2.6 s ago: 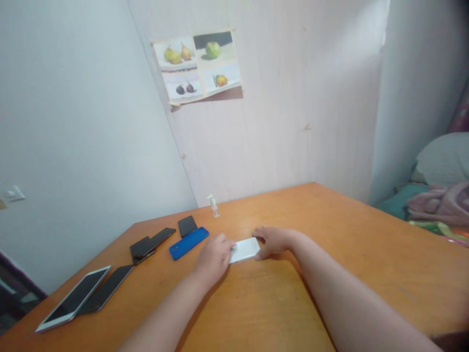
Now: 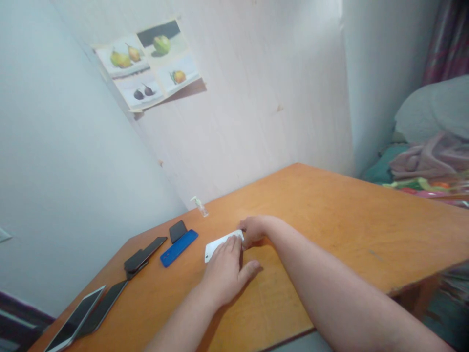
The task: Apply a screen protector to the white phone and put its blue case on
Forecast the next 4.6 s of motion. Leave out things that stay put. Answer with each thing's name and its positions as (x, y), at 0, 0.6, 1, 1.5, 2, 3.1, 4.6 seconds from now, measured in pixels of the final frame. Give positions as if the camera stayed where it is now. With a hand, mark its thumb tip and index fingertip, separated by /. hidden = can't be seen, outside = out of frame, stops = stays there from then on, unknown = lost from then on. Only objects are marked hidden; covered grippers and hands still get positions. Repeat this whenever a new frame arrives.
small cleaning wipe: (239, 240) (238, 240) (231, 241) (222, 243) (214, 245) (215, 245) (231, 238)
left hand: (258, 261)/(247, 243) (259, 260)/(247, 242) (249, 255)/(238, 240) (244, 267)/(228, 244) (233, 266)/(219, 245) (242, 278)/(227, 247) (253, 268)/(237, 239)

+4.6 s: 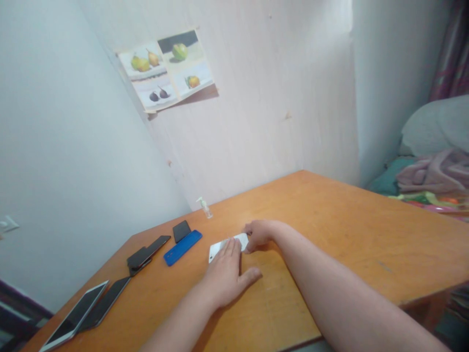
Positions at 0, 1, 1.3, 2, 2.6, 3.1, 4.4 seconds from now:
small cleaning wipe: (236, 241) (244, 237) (242, 237) (237, 237) (230, 242) (220, 243) (234, 241)
left hand: (258, 272)/(242, 243) (264, 259)/(251, 238) (267, 258)/(253, 235) (261, 258)/(245, 238) (254, 269)/(235, 243) (249, 270)/(229, 244) (258, 272)/(240, 242)

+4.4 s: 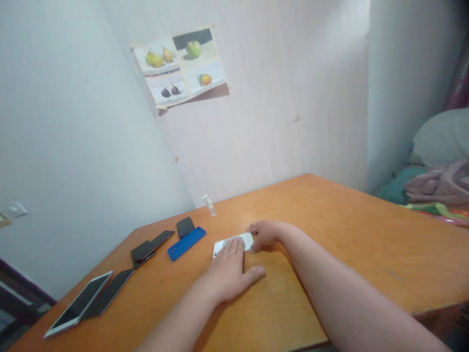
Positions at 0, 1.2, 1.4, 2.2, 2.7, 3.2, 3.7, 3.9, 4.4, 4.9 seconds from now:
small cleaning wipe: (239, 240) (245, 232) (244, 239) (240, 236) (234, 237) (228, 237) (223, 237) (226, 243) (235, 242) (241, 240)
left hand: (263, 272)/(245, 241) (274, 262)/(254, 233) (272, 274)/(252, 239) (267, 263)/(245, 237) (260, 263)/(241, 238) (253, 261)/(234, 238) (247, 260)/(228, 239) (250, 279)/(232, 246) (260, 278)/(240, 245) (266, 274)/(246, 242)

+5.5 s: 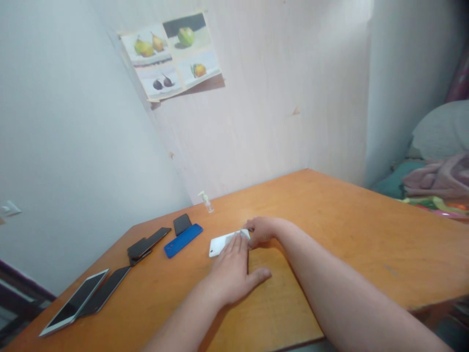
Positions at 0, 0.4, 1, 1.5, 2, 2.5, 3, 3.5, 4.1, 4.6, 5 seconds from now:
small cleaning wipe: (240, 236) (242, 236) (237, 238) (234, 238) (229, 238) (224, 240) (221, 239) (226, 236) (232, 240) (235, 241) (242, 236)
left hand: (269, 271)/(247, 237) (269, 270)/(248, 236) (262, 273)/(243, 239) (257, 270)/(238, 239) (250, 271)/(234, 240) (247, 276)/(228, 243) (242, 270)/(225, 241) (249, 267)/(231, 239) (255, 277)/(238, 241) (257, 276)/(242, 240) (265, 268)/(248, 234)

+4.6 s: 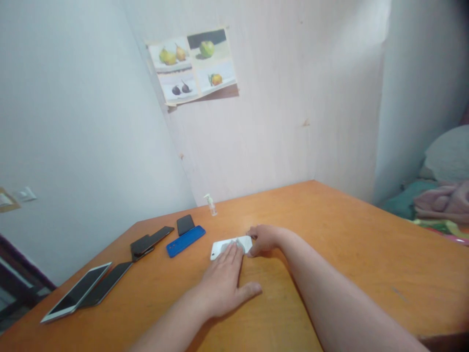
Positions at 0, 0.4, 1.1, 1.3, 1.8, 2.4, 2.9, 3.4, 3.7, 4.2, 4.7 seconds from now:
white phone: (232, 247) (229, 247) (234, 247) (231, 248) (228, 248) (233, 247) (228, 248) (231, 247) (233, 244) (233, 241) (230, 237)
small cleaning wipe: (238, 245) (245, 242) (239, 250) (239, 250) (233, 243) (253, 239) (230, 258) (243, 248) (260, 236) (254, 228) (245, 224)
left hand: (258, 283)/(244, 246) (267, 276)/(251, 240) (220, 243)/(224, 237) (223, 248)/(228, 241) (229, 246)/(230, 256) (216, 262)/(223, 245) (221, 261)/(224, 251) (224, 261)/(225, 250) (227, 261)/(226, 249) (226, 250)/(224, 245) (222, 239)/(222, 249)
right hand: (251, 258)/(251, 248) (253, 258)/(250, 248) (254, 250)/(245, 230) (251, 253)/(238, 242) (231, 242)/(232, 242) (253, 235)/(251, 235) (236, 254)/(233, 258) (247, 248)/(243, 249) (264, 236)/(260, 237) (256, 225)/(254, 227) (244, 224)/(247, 226)

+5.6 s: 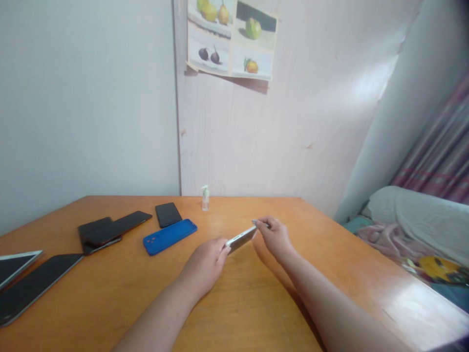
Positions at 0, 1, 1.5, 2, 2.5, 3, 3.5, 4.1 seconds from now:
small cleaning wipe: (256, 223) (253, 224) (251, 227) (255, 225) (238, 243) (248, 228) (249, 231) (243, 230)
left hand: (230, 248)/(227, 258) (230, 249)/(229, 258) (230, 250)/(230, 258) (230, 249)/(230, 258) (233, 251)/(232, 257) (231, 241)/(235, 241) (230, 239)/(231, 237) (234, 242)/(237, 237)
right hand: (257, 221)/(257, 226) (252, 225)/(248, 227) (249, 228)/(245, 230) (254, 225)/(250, 228) (242, 246)/(234, 243) (244, 229)/(242, 232) (249, 220)/(247, 225) (245, 231)/(238, 227)

